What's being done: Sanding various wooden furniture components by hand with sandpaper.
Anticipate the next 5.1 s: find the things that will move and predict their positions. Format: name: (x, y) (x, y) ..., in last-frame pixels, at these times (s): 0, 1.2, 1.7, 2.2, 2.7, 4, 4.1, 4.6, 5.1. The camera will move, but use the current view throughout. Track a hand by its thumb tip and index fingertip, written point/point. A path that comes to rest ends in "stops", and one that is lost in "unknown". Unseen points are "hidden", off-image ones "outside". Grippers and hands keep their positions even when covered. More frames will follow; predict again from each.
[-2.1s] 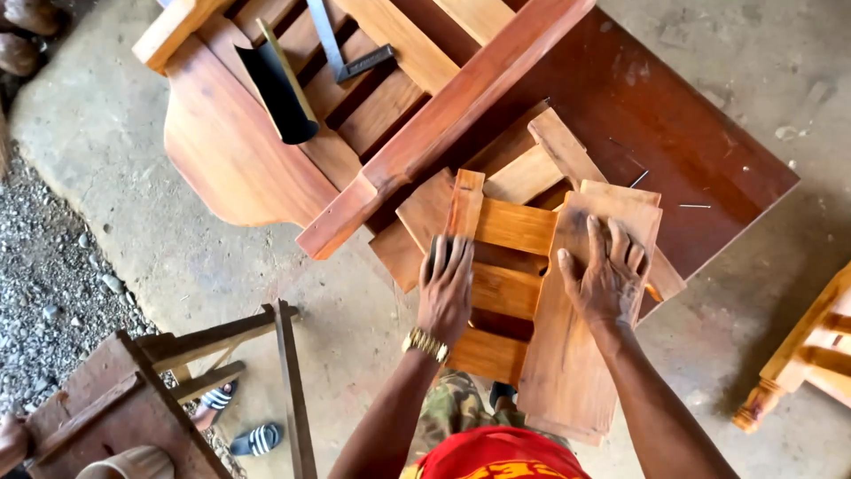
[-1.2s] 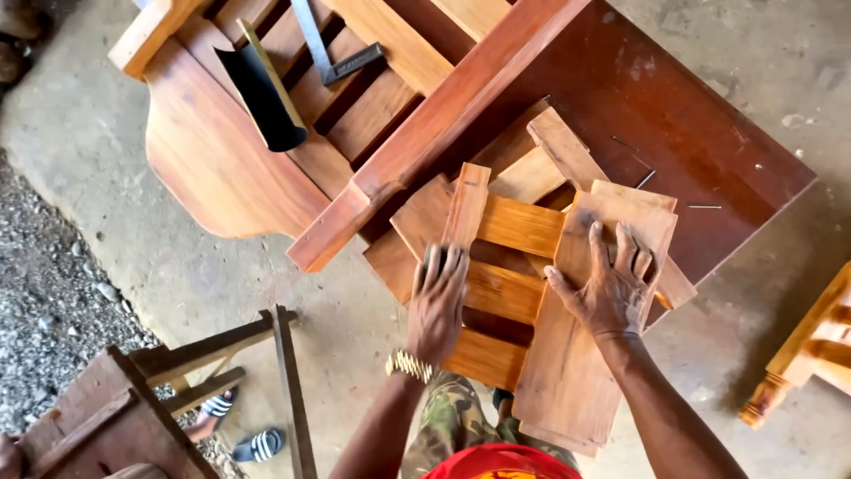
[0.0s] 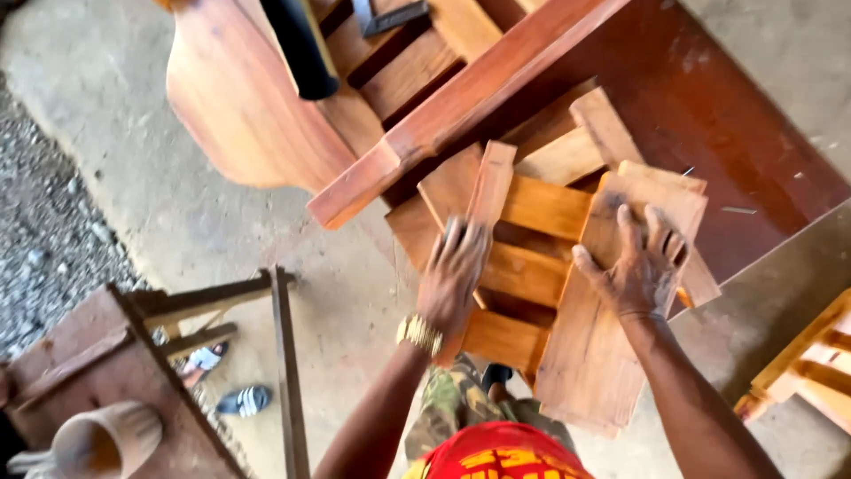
dark folded sandpaper: (461, 233) (418, 349) (446, 258) (440, 294) (486, 341) (522, 345) (515, 350) (500, 331) (481, 332)
left hand: (477, 270)/(486, 236) (439, 379)/(440, 344) (469, 286)/(470, 252) (461, 315)/(464, 278) (495, 380)/(506, 337) (536, 372)/(528, 332) (529, 376)/(520, 341) (511, 358)/(506, 320) (486, 360)/(490, 321)

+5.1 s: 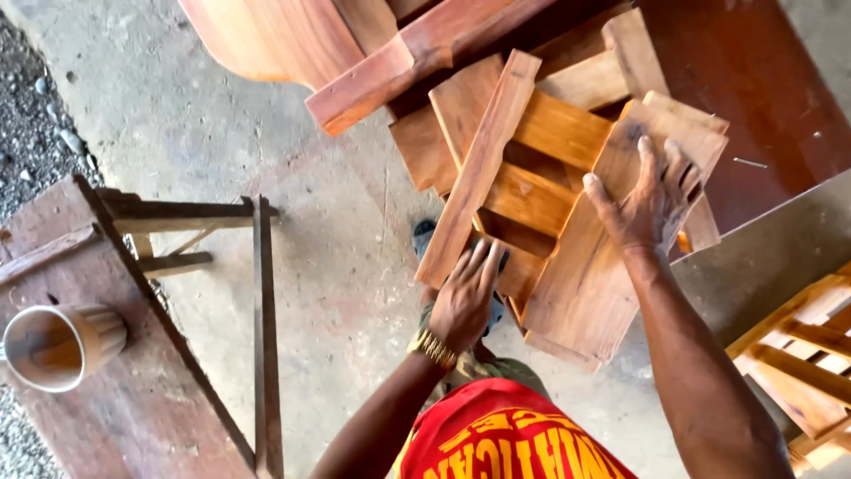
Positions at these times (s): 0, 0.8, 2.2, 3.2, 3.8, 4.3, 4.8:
dark folded sandpaper: (487, 257) (489, 275) (509, 259) (475, 297) (491, 228) (528, 267) (590, 334)
left hand: (487, 286)/(497, 246) (493, 312)/(511, 274) (525, 301)/(532, 267) (511, 303)/(533, 267) (512, 248)/(516, 231) (501, 244)/(506, 244) (496, 300)/(474, 285)
right hand: (585, 187)/(641, 146) (587, 176)/(649, 133) (580, 178)/(636, 129) (595, 191)/(657, 145) (572, 210)/(585, 172) unknown

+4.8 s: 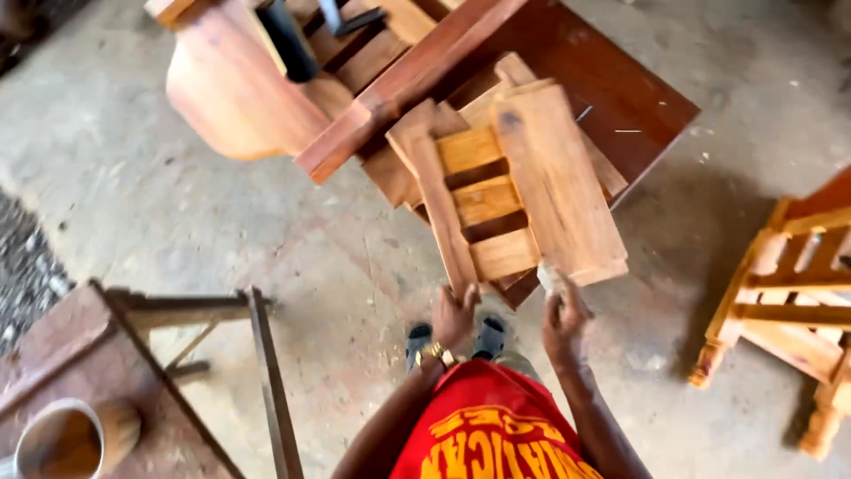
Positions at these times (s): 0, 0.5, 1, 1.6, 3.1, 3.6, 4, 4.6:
slatted wooden panel with one wide board: (512, 194) (518, 214) (519, 202) (508, 199) (503, 190) (503, 192) stops
dark folded sandpaper: (548, 277) (527, 263) (506, 214) (504, 214) (470, 199) (484, 211) (496, 186) (470, 211)
left hand: (476, 289)/(455, 285) (456, 184)/(411, 150) (453, 174)/(424, 146) (450, 167)/(423, 136) (445, 164)/(416, 134) (445, 161)/(417, 132) (445, 164)/(418, 135) (422, 165)/(406, 142)
right hand: (554, 289)/(557, 269) (524, 285)/(518, 260) (513, 240)/(499, 216) (511, 229)/(499, 210) (473, 240)/(462, 213) (485, 228)/(477, 208) (497, 215)/(490, 194) (472, 242)/(462, 214)

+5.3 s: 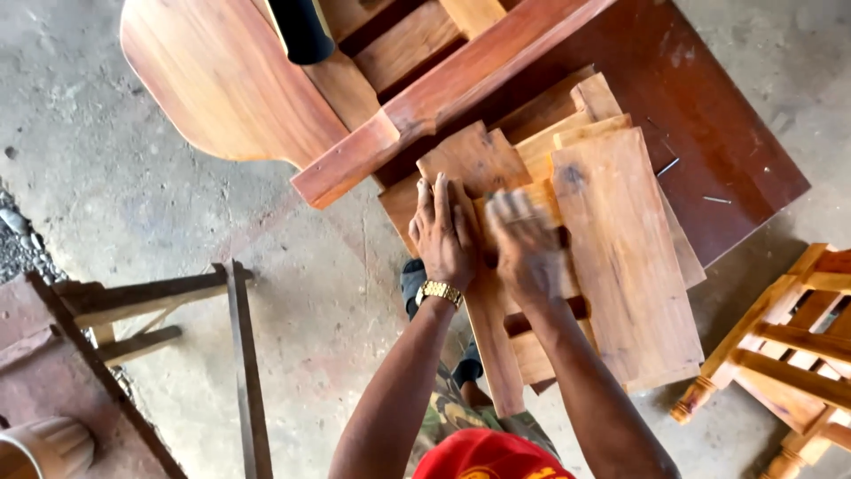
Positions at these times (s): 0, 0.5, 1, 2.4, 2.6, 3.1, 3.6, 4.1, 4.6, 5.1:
dark folded sandpaper: (507, 209) (498, 216) (525, 221) (507, 223) (492, 203) (533, 197) (543, 255) (563, 289) (527, 220) (513, 197)
left hand: (457, 207)/(438, 174) (457, 204)/(438, 172) (455, 208)/(437, 175) (460, 211)/(442, 177) (459, 213)/(441, 180) (458, 208)/(441, 175) (460, 207)/(442, 175) (557, 312)/(577, 275) (532, 235)/(534, 192) (529, 223)/(525, 185)
right hand: (511, 230)/(499, 202) (496, 241)/(480, 213) (512, 247)/(505, 218) (508, 253)/(490, 218) (498, 237)/(481, 204) (535, 231)/(521, 206) (559, 246)/(550, 244) (574, 246)/(562, 251) (571, 173)/(580, 133) (570, 173)/(578, 136)

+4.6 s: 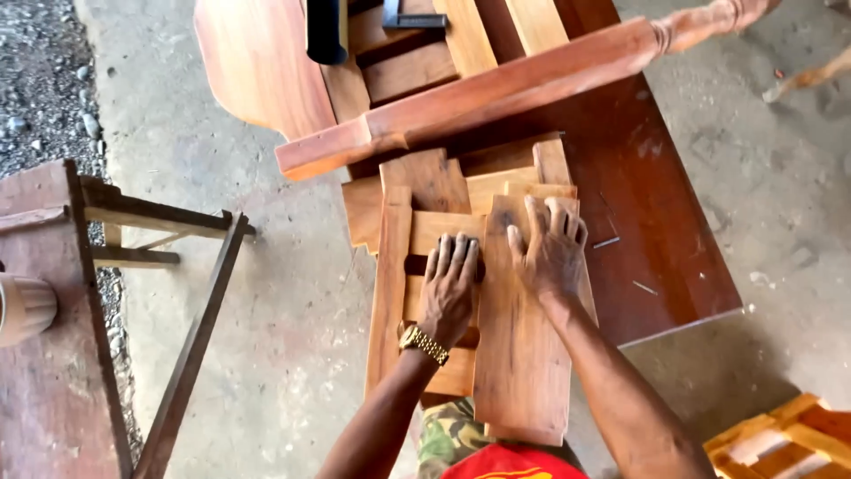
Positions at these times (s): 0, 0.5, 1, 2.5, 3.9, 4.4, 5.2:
slatted wooden panel with one wide board: (475, 306) (476, 302) (480, 298) (483, 296) (480, 287) (476, 283) (476, 295)
dark folded sandpaper: (459, 251) (453, 227) (429, 218) (463, 306) (419, 336) (418, 349) (376, 376)
left hand: (461, 268)/(471, 228) (460, 255)/(466, 220) (433, 261)/(445, 223) (475, 336)/(477, 297) (423, 378)/(427, 339) (438, 390)/(432, 348) (396, 397)/(380, 360)

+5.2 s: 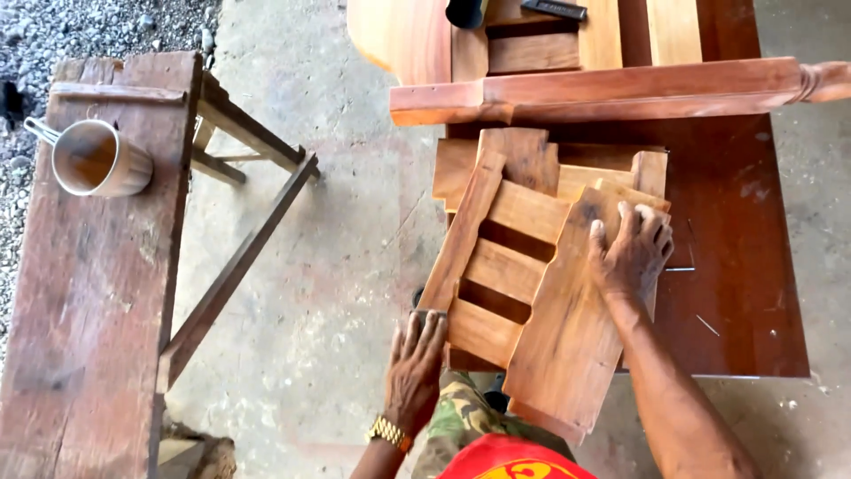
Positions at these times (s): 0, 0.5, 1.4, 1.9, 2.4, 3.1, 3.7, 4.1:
slatted wooden panel with one wide board: (540, 285) (541, 286) (537, 274) (556, 295) (550, 295) (541, 298) (542, 305) (542, 287)
dark folded sandpaper: (428, 323) (475, 205) (510, 350) (607, 292) (582, 357) (534, 312) (609, 281) (570, 304)
left hand: (439, 349)/(438, 310) (478, 242)/(485, 203) (493, 347)/(509, 343) (505, 261)/(487, 222) (492, 263)/(481, 230) (520, 319)/(533, 311) (495, 266)/(485, 227) (490, 256)/(486, 216)
right hand: (594, 226)/(624, 205) (599, 229)/(631, 206) (506, 360)/(507, 330) (593, 312)/(605, 279) (596, 240)/(605, 214) (560, 319)/(555, 303) (591, 305)/(595, 277) (557, 333)/(558, 304)

